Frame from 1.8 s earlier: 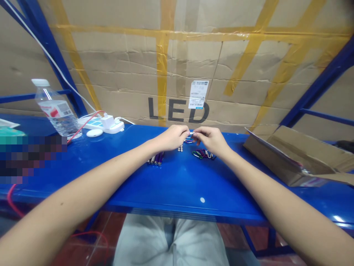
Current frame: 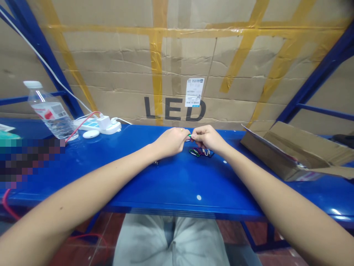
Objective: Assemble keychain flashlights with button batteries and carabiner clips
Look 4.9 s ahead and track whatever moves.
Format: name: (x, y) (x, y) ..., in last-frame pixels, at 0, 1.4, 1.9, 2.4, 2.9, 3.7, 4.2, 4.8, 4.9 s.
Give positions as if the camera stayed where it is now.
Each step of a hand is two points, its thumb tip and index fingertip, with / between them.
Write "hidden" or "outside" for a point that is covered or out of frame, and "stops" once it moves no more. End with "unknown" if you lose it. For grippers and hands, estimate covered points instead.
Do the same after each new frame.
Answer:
green keychain flashlight: (190, 136) (179, 131) (180, 137) (181, 137) (180, 138) (186, 133) stops
green carabiner clip: (194, 152) (186, 137) (186, 140) (187, 141) (186, 141) hidden hidden hidden hidden
left hand: (185, 137)/(187, 139) (180, 130)/(181, 134) (179, 138)/(183, 137) (181, 139)/(186, 139) (178, 139)/(183, 139) (189, 130)/(192, 127) (175, 109)/(185, 113) (171, 107)/(185, 112) (167, 104)/(184, 113)
right hand: (190, 136)/(194, 141) (190, 136)/(190, 136) (189, 142)/(186, 144) (192, 142)/(187, 145) (192, 142)/(189, 143) (189, 134)/(192, 137) stops

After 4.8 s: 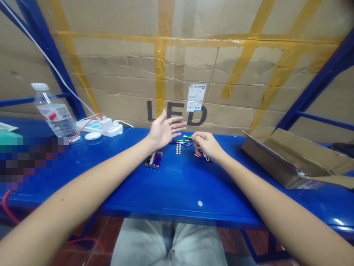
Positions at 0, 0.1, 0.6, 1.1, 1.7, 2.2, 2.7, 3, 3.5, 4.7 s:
green keychain flashlight: (188, 137) (188, 137) (188, 137) (189, 136) (188, 137) (190, 136) (189, 137) (187, 134) (181, 131) (181, 138)
left hand: (174, 112)/(187, 117) (170, 109)/(186, 118) (169, 109)/(186, 118) (166, 109)/(186, 117) (168, 109)/(188, 119) (169, 110)/(188, 121) (170, 110)/(189, 120) (187, 131)/(188, 130) (177, 130)/(178, 131) (178, 137)/(181, 137)
right hand: (191, 138)/(194, 141) (191, 138)/(194, 142) (192, 138)/(195, 142) (192, 137)/(196, 142) (192, 138)/(197, 142) (195, 136)/(196, 142) (193, 136)/(196, 142) (189, 135)/(194, 140) (187, 134)/(184, 133) (189, 136)/(181, 137)

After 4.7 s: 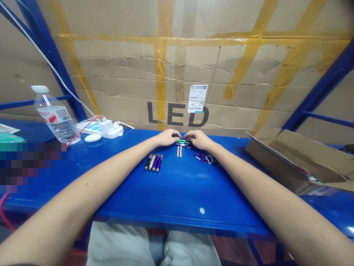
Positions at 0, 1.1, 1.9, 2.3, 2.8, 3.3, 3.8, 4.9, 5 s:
purple keychain flashlight: (159, 163) (158, 164) (171, 169) (190, 171) (188, 170) (190, 171) (190, 171) (191, 155) (193, 153)
left hand: (179, 139)/(182, 139) (163, 130)/(165, 134) (165, 131)/(166, 135) (170, 137)/(172, 138) (176, 151)/(178, 153) (176, 148)/(181, 151) (172, 148)/(176, 152) (172, 150)/(175, 151) (175, 146)/(180, 145)
right hand: (191, 138)/(182, 139) (163, 158)/(159, 162) (175, 162)/(170, 169) (192, 158)/(187, 162) (191, 173)/(196, 174) (194, 175)/(198, 175) (194, 175)/(198, 174) (195, 159)/(192, 159) (196, 156)/(191, 154)

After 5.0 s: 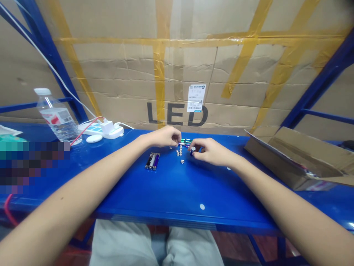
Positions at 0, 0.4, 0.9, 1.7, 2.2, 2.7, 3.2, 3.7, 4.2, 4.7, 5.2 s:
purple keychain flashlight: (192, 151) (198, 141) (198, 139) (200, 136) (198, 137) (196, 139) (197, 138) (198, 136) (198, 138) (198, 138) (191, 144)
left hand: (175, 144)/(179, 144) (194, 140)/(196, 143) (195, 139)/(196, 141) (195, 141)/(198, 139) (197, 139)/(200, 137) (196, 145)/(194, 142) (197, 145)/(190, 140) (197, 143)/(194, 139) (197, 142)/(192, 141) (196, 142)/(194, 139) (172, 142)/(176, 145)
right hand: (196, 154)/(191, 152) (199, 145)/(196, 144) (200, 143)/(196, 141) (200, 140)/(197, 139) (202, 139)/(198, 137) (202, 134)/(193, 138) (202, 136)/(196, 137) (202, 137)/(198, 138) (199, 140)/(196, 138) (197, 140)/(197, 137) (190, 149)/(191, 146)

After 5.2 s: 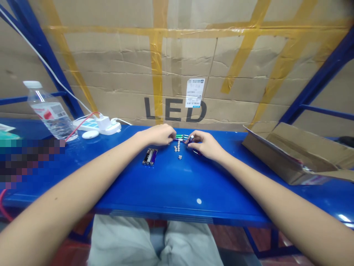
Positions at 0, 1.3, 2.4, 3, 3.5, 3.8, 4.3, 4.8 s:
left hand: (170, 138)/(173, 141) (169, 144)/(169, 145) (188, 141)/(190, 143) (165, 141)/(169, 142) (161, 141)/(161, 140) (162, 138)/(163, 141) (161, 139)/(162, 139) (188, 139)/(191, 141)

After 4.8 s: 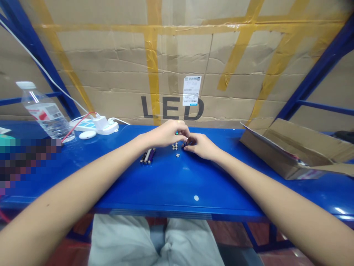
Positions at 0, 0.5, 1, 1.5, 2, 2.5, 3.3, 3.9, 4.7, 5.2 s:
purple keychain flashlight: (186, 142) (185, 141) (184, 137) (177, 125) (182, 130) (182, 133) (188, 137) (192, 136) (181, 131) (182, 132)
silver flashlight end cap: (178, 155) (178, 155) (178, 155) (178, 155) (191, 128) (189, 133) (192, 137) (194, 136) (185, 130) (186, 132)
purple carabiner clip: hidden hidden hidden hidden (194, 149) (194, 149) (194, 149) (194, 149) (192, 150) (191, 135)
left hand: (185, 137)/(188, 139) (182, 142)/(185, 140) (183, 143)/(180, 141) (178, 123)/(179, 122) (185, 133)/(186, 130) (188, 133)/(187, 134) (190, 138)/(189, 139) (191, 138)/(190, 142) (181, 132)/(185, 131) (182, 133)/(185, 132)
right hand: (185, 147)/(183, 144) (185, 147)/(183, 144) (183, 144)/(185, 142) (179, 150)/(179, 150) (192, 128)/(191, 130) (191, 132)/(190, 134) (191, 138)/(197, 144) (192, 138)/(197, 141) (195, 150)/(194, 153) (193, 138)/(191, 136)

